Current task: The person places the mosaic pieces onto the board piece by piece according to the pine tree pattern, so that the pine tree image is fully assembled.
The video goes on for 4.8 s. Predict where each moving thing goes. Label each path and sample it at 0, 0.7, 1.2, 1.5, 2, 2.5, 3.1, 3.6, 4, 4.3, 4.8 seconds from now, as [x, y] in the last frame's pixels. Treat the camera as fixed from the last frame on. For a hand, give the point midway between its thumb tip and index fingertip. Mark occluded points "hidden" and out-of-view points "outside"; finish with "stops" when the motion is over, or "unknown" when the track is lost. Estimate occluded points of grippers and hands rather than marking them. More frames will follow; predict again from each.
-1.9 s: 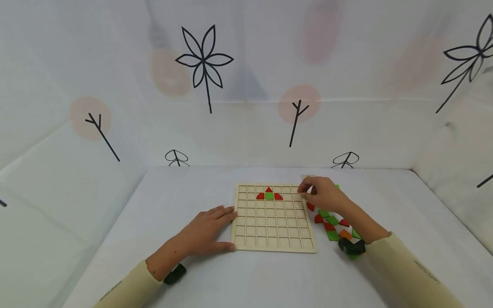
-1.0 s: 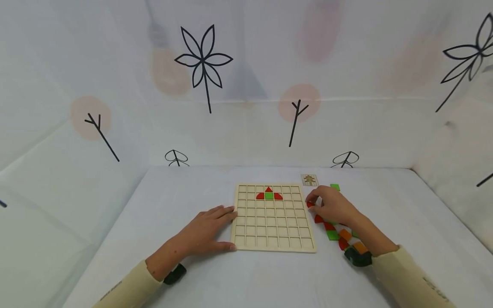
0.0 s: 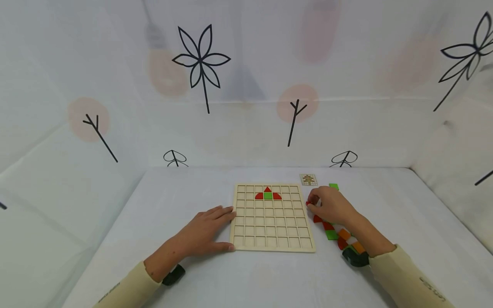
red quarter-circle mosaic piece: [309, 204] [311, 201] [304, 198] [298, 199] [289, 201] stops
right hand: [315, 207] [318, 202] [312, 200] [306, 200] [296, 200] [293, 202] [293, 203] [302, 201] [313, 207] [320, 214] [322, 220]

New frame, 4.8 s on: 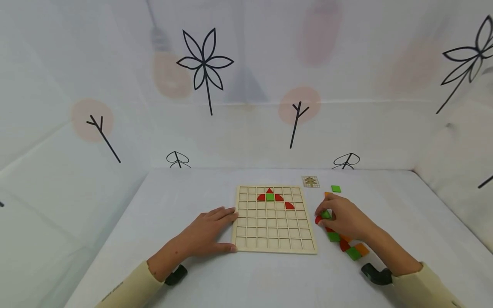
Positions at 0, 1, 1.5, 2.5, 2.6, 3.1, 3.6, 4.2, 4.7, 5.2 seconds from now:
red quarter-circle mosaic piece: [318, 220] [318, 219] [317, 217] [293, 207] [290, 206] [273, 205] [263, 203] [254, 203] stops
right hand: [324, 222] [326, 222] [326, 217] [302, 206] [299, 205] [282, 203] [272, 201] [263, 201] [260, 203] [260, 204]

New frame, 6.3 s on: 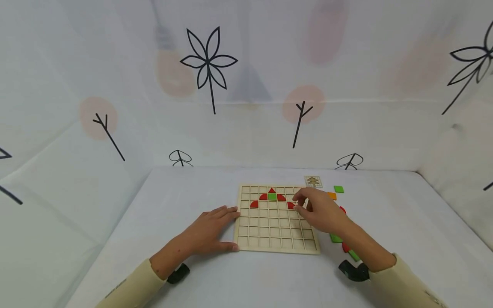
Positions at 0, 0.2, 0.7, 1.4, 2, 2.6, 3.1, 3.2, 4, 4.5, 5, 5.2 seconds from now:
green square mosaic piece: [328, 214] [328, 214] [328, 214] [328, 214] [328, 217] [327, 217] [328, 216] [328, 216] [313, 209] [292, 205] [275, 203] [272, 202]
right hand: [302, 206] [311, 207] [329, 216] [335, 217] [335, 221] [334, 221] [334, 220] [334, 221] [320, 209] [300, 204] [282, 201] [278, 201]

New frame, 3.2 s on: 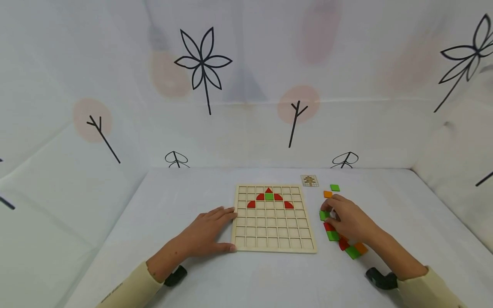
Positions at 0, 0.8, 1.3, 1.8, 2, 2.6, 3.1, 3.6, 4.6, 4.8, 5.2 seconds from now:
green square mosaic piece: [324, 215] [310, 208] [289, 204] [272, 202] [268, 201] [261, 204] stops
right hand: [330, 219] [317, 208] [296, 203] [278, 201] [275, 200] [269, 201] [269, 202] [268, 202] [296, 192] [307, 191] [321, 187]

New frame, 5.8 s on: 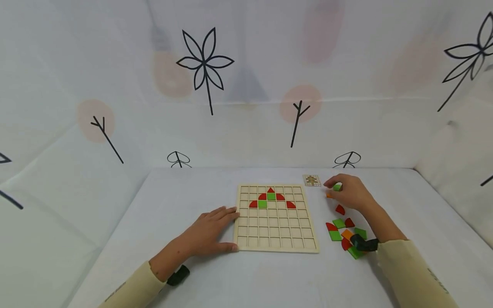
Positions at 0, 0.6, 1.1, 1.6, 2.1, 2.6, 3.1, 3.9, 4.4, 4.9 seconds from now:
orange square mosaic piece: [329, 195] [329, 194] [329, 194] [324, 192] [312, 192] [297, 194] [287, 197] [273, 201] stops
right hand: [334, 190] [336, 195] [335, 196] [329, 193] [318, 191] [304, 193] [294, 196] [280, 200] stops

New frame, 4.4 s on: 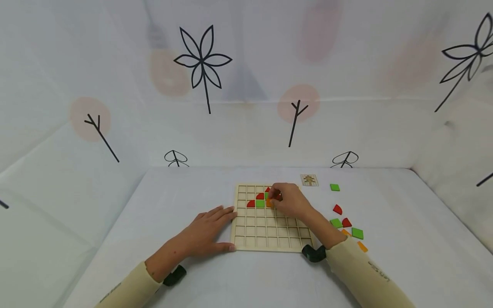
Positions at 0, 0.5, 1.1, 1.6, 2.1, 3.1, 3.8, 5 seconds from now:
right hand: [278, 202] [277, 203] [276, 204] [282, 204] [296, 207] [322, 214] [337, 235] [336, 243]

